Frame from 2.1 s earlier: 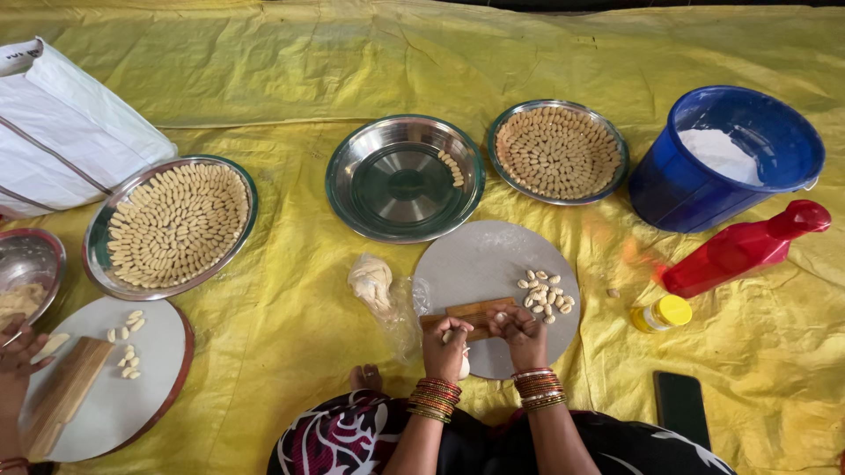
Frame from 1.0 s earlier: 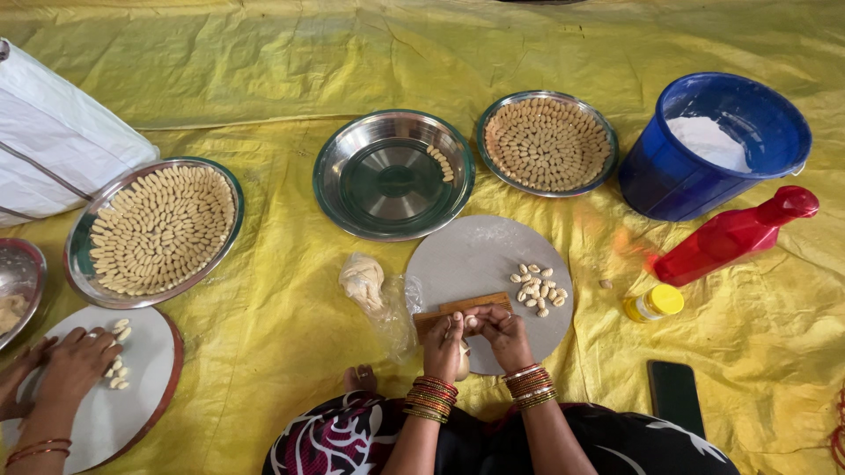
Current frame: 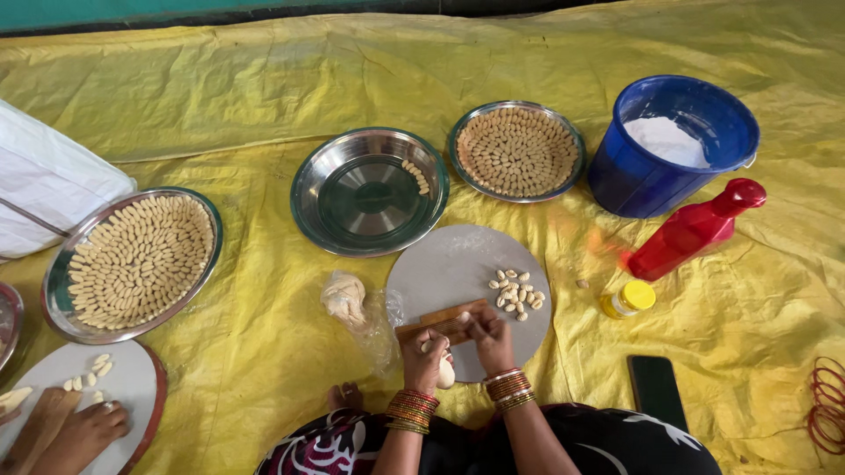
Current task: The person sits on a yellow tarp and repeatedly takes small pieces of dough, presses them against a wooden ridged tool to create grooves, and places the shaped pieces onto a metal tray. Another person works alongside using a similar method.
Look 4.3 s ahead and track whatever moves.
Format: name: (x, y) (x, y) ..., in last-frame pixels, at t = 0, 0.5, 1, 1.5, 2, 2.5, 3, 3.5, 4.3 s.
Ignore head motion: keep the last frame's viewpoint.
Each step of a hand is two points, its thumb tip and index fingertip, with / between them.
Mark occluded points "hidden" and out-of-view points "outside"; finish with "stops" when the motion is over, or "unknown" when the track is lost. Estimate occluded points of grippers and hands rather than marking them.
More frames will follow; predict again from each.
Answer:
hand-sized dough lump: (445, 372) (427, 370) (312, 425) outside outside (396, 361) (388, 342) stops
small dough piece: (465, 317) (471, 323) (487, 332) (496, 354) (533, 363) (515, 346) (500, 332) (488, 321) (497, 331)
left hand: (445, 338)/(444, 345) (417, 347)/(421, 343) (271, 387)/(286, 405) outside outside (408, 353)/(393, 331) (407, 338)/(393, 346) (412, 339)/(401, 347) (417, 340)/(401, 359)
right hand: (467, 321)/(465, 309) (477, 325)/(469, 314) (486, 331)/(483, 334) (497, 354)/(496, 352) (536, 362)/(528, 363) (512, 370)/(503, 363) (512, 327)/(506, 321) (490, 321)/(486, 325) (498, 331)/(497, 327)

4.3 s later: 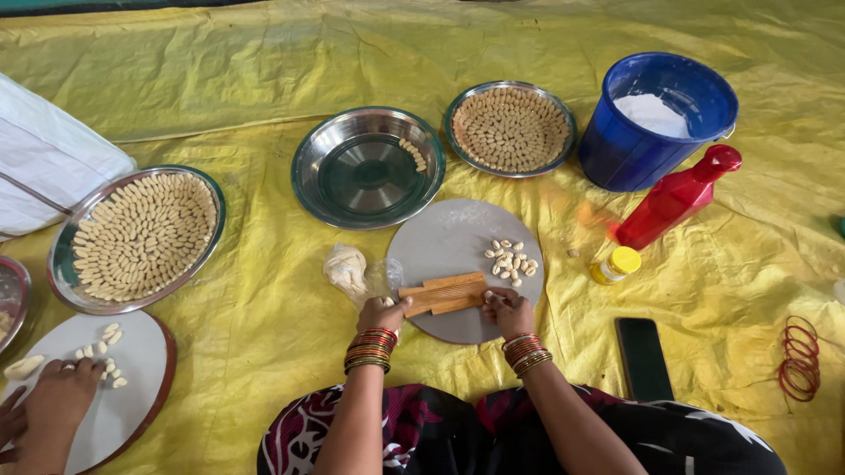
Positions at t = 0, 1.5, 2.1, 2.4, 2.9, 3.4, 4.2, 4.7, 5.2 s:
ridged wooden paddle: (446, 294) (439, 294) (442, 286) (441, 287) (443, 286) (442, 282) (434, 267) stops
hand-sized dough lump: (388, 303) (404, 299) (402, 299) (399, 301) (397, 301) (384, 299) (416, 297) (419, 311) (427, 313)
small dough piece: (488, 294) (454, 296) (459, 295) (462, 295) (466, 294) hidden hidden hidden hidden
left hand: (411, 301)/(397, 318) (424, 299)/(410, 311) (421, 299)/(405, 310) (420, 301)/(405, 310) (417, 300)/(406, 309) (401, 298)/(391, 305) (394, 261)/(421, 263) (434, 291)/(448, 277) (440, 288)/(438, 265)
right hand: (490, 294)/(488, 291) (460, 294)/(457, 289) (469, 293)/(466, 290) (472, 294)/(470, 290) (483, 288)/(476, 287) (484, 282)/(481, 280) (425, 312)/(421, 282) (433, 307)/(433, 294) (441, 297)/(436, 290)

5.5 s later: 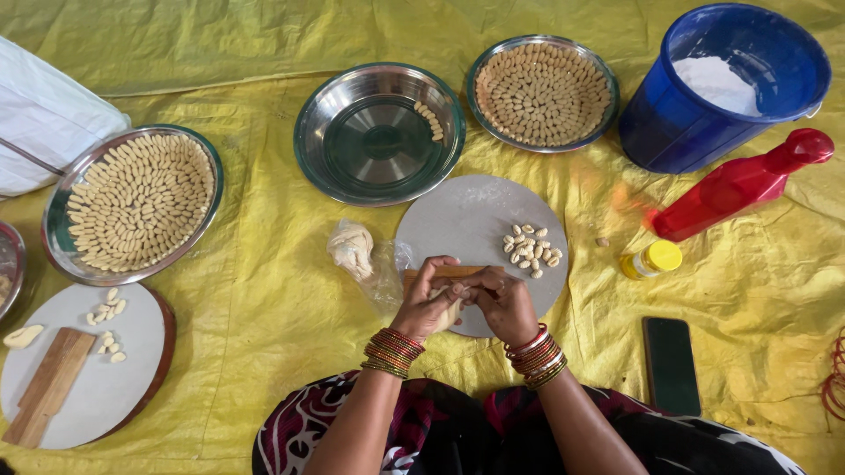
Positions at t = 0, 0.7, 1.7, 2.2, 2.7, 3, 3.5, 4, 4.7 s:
ridged wooden paddle: (456, 276) (456, 276) (459, 289) (466, 295) (468, 300) (455, 296) (450, 293) (460, 295) (472, 297)
hand-sized dough lump: (448, 313) (418, 301) (411, 316) (409, 315) (411, 309) (412, 304) (414, 297) (411, 299) (408, 312)
small dough piece: hidden (513, 269) (492, 281) (504, 275) (503, 276) (476, 287) (466, 291) (476, 291) (495, 285)
left hand: (462, 287)/(456, 263) (415, 276)/(416, 262) (417, 291)/(403, 283) (426, 284)/(414, 301) (440, 289)/(421, 306) (443, 290)/(421, 306) (442, 291)/(419, 300) (442, 292)/(419, 302) (445, 289)/(422, 308)
right hand: (463, 292)/(458, 284) (521, 271)/(515, 262) (496, 280)/(495, 280) (506, 277)/(502, 278) (502, 274)/(496, 277) (481, 288)/(475, 282) (473, 293)/(470, 285) (484, 291)/(481, 286) (504, 288)/(496, 283)

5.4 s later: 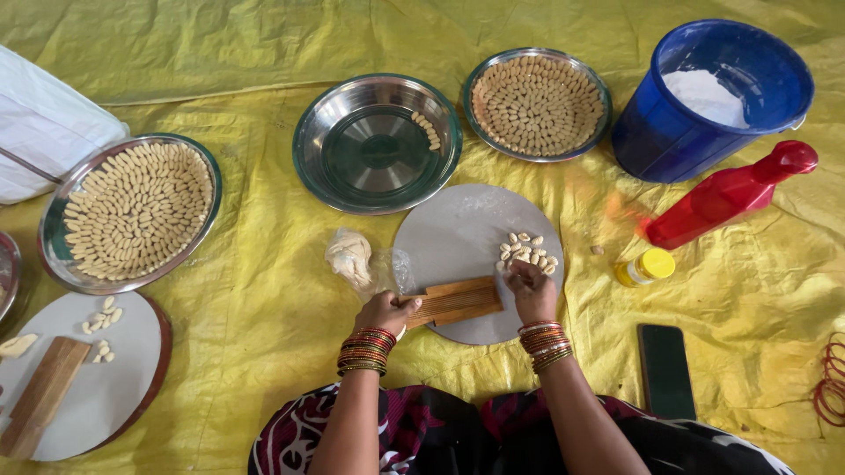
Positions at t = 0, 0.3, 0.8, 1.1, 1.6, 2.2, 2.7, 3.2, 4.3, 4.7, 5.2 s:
hand-sized dough lump: (400, 331) (414, 327) (437, 321) (443, 323) (442, 322) (438, 322) (413, 317) hidden (408, 325) stops
small dough piece: hidden hidden hidden hidden hidden (485, 279) (498, 275) (501, 279) (488, 287) (484, 285) (471, 293)
left hand: (420, 301)/(400, 312) (415, 305)/(395, 301) (441, 285)/(437, 270) (448, 284)/(438, 259) (460, 294)/(454, 265) (443, 299)/(437, 276) (406, 287)/(415, 283) (419, 310)/(394, 302) (429, 295)/(411, 306) stops
right hand: (510, 275)/(512, 266) (480, 291)/(477, 284) (449, 315)/(442, 297) (452, 314)/(443, 299) (463, 303)/(454, 298) (487, 282)/(484, 277) (514, 274)/(506, 273) (510, 267)/(496, 274) (494, 288)/(491, 283) (486, 286)/(483, 285) (475, 296)/(471, 287)

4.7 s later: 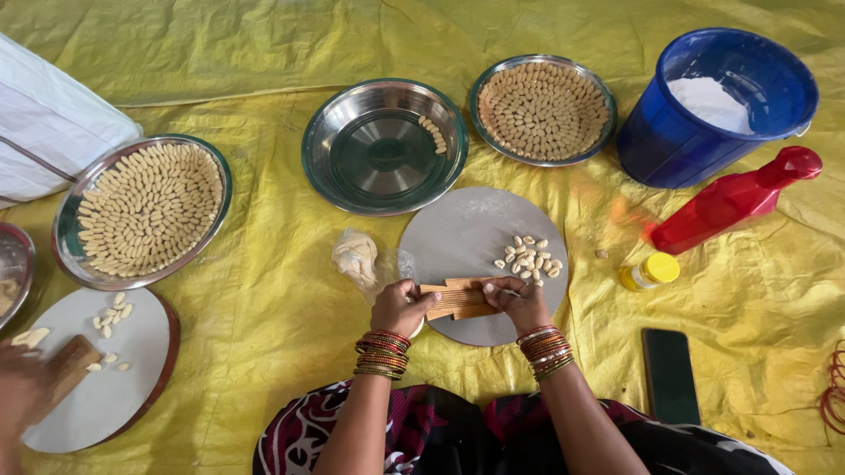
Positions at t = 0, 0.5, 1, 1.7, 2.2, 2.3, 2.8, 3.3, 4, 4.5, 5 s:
hand-sized dough lump: (416, 329) (418, 328) hidden hidden hidden hidden hidden hidden (433, 318) (446, 331) (445, 330)
left hand: (439, 296)/(419, 307) (440, 297)/(420, 308) (441, 297)/(417, 306) (441, 298)/(415, 307) (442, 300)/(418, 307) (442, 300)/(418, 307) (437, 300)/(415, 309) (429, 301)/(408, 308) (444, 284)/(442, 280) (459, 297)/(445, 267) (464, 300)/(453, 260)
right hand: (491, 289)/(487, 287) (480, 298)/(476, 290) (483, 295)/(483, 289) (496, 295)/(497, 289) (505, 293)/(506, 289) (507, 293)/(507, 289) (514, 294)/(507, 290) (494, 297)/(505, 295) (478, 292)/(472, 277) (458, 318)/(455, 315) (462, 305)/(456, 301)

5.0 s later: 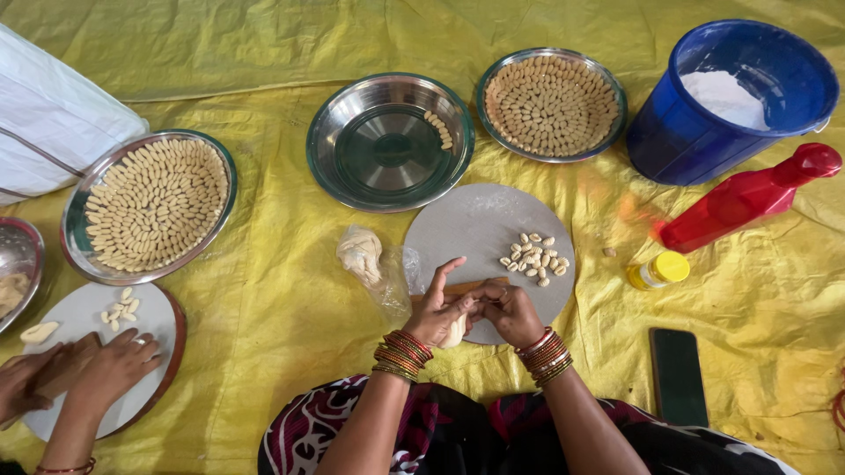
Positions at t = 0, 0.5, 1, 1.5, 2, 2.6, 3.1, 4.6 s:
hand-sized dough lump: (453, 330) (449, 331) (431, 319) hidden hidden (428, 325) stops
small dough piece: hidden (503, 278) (515, 276) (517, 283) (516, 277) (489, 293) (484, 297) (504, 298)
left hand: (472, 300)/(461, 260) (455, 311)/(447, 266) (429, 275)/(438, 288) (421, 295)/(416, 294) (426, 305)/(409, 290) (449, 296)/(436, 305) (445, 294)/(432, 304) (442, 298)/(426, 305)
right hand: (471, 306)/(464, 301) (514, 280)/(504, 271) (532, 276)/(523, 272) (525, 272)/(515, 279) (522, 280)/(511, 279) (494, 295)/(489, 288) (490, 297)/(487, 290) (506, 291)/(512, 288)

